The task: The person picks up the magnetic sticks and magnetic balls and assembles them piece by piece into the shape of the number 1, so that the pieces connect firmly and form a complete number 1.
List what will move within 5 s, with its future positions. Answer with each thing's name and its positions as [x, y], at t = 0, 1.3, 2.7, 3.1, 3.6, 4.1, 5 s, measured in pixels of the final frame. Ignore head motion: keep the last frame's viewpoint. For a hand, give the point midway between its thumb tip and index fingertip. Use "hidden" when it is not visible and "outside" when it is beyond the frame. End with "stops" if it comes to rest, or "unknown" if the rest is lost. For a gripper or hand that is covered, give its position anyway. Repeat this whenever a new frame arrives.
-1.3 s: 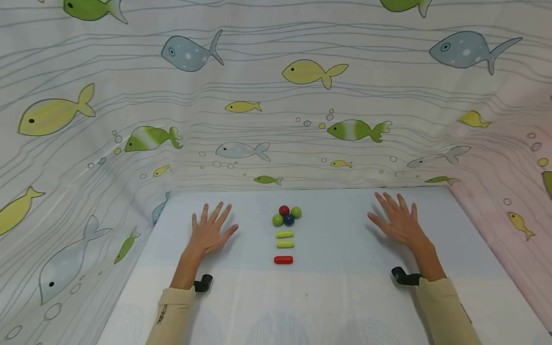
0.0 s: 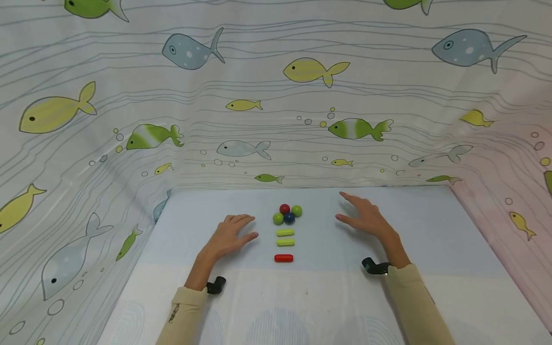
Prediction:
left hand: [250, 227] [263, 231] [273, 233] [275, 234] stops
right hand: [334, 206] [309, 209] [294, 211] [292, 212] [292, 214] [294, 215] [299, 214]

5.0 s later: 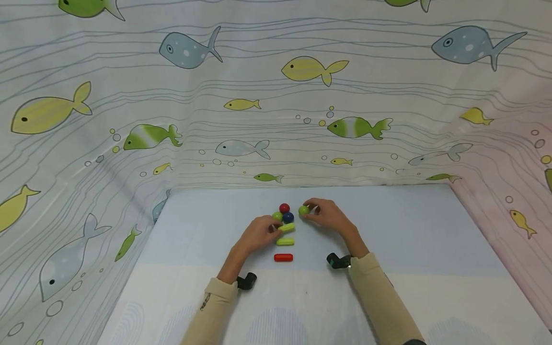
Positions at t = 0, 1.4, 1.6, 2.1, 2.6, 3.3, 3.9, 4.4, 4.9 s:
green magnetic ball: [304, 211] [301, 210] [302, 208] [305, 205] [310, 201] stops
yellow-green magnetic stick: [287, 227] [294, 220] [297, 219] [304, 219] [309, 214] stops
left hand: [278, 232] [286, 227] [290, 227] [299, 226] [297, 227] [292, 228] [288, 225] [286, 220] [285, 220]
right hand: [299, 214] [298, 212] [297, 209] [300, 206] [304, 200] stops

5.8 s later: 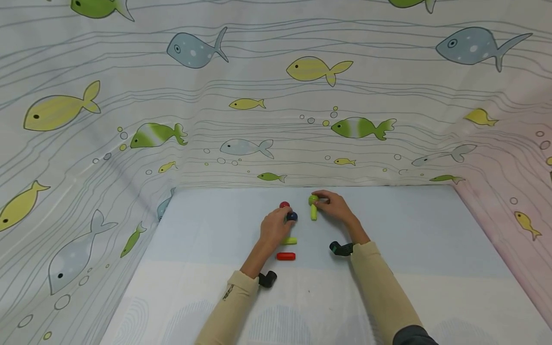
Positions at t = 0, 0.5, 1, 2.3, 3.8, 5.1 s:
dark blue magnetic ball: [292, 217] [294, 218] [303, 221] [311, 223] stops
left hand: [288, 218] [290, 220] [299, 223] [307, 224] [305, 225] [297, 228]
right hand: [309, 199] [309, 199] [309, 199] [308, 199] [308, 215] [306, 219]

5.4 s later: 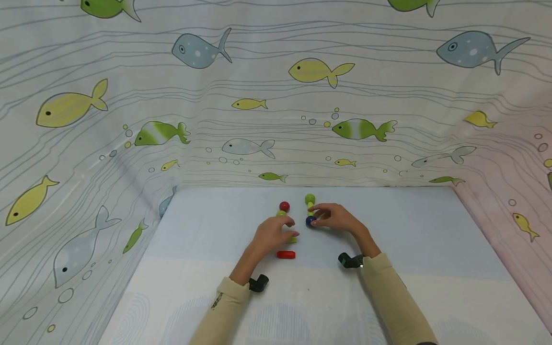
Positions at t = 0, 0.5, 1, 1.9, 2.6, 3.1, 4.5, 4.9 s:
yellow-green magnetic stick: [292, 240] [292, 240] [288, 239] [292, 236] [303, 229] [306, 228] [312, 229] [312, 230]
left hand: [291, 231] [286, 240] [284, 242] [287, 239] [297, 232] [299, 232] [308, 235] [308, 236]

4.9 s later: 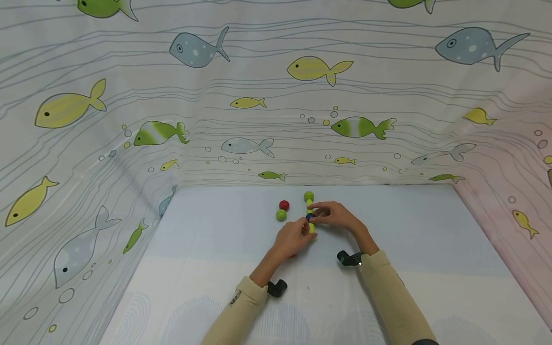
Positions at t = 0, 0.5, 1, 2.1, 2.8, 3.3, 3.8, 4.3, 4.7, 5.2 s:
green magnetic ball: [281, 216] [281, 216] [281, 216] [281, 216] [281, 216] [281, 215] [282, 214] [284, 217] [291, 226] [298, 235]
left hand: [307, 235] [302, 238] [295, 245] [276, 233] [273, 217] [275, 215] [278, 215] [280, 219] [288, 227] [296, 237]

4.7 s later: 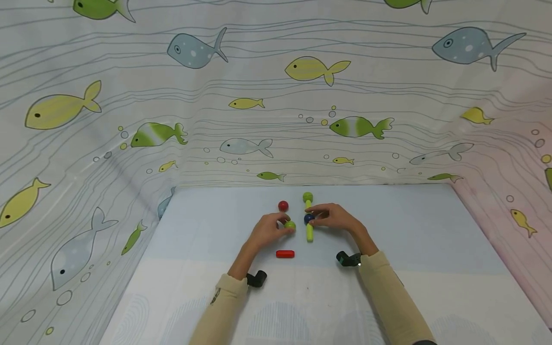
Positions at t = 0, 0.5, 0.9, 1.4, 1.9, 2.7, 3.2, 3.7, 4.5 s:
yellow-green magnetic stick: [308, 207] [308, 207] [308, 207] [308, 207] [308, 207] [309, 203] [308, 199] stops
dark blue magnetic ball: [309, 218] [309, 219] [309, 219] [309, 219] [309, 218] [309, 215] [308, 210] [307, 205] [308, 206]
yellow-green magnetic stick: [310, 233] [310, 233] [310, 233] [310, 233] [310, 233] [308, 227] [307, 222] stops
green magnetic ball: [290, 226] [297, 235] [300, 239] [305, 244] [308, 246] [308, 241] [308, 234] stops
left hand: [287, 228] [295, 238] [298, 242] [303, 246] [304, 248] [303, 243] [302, 237] [301, 232] [298, 235]

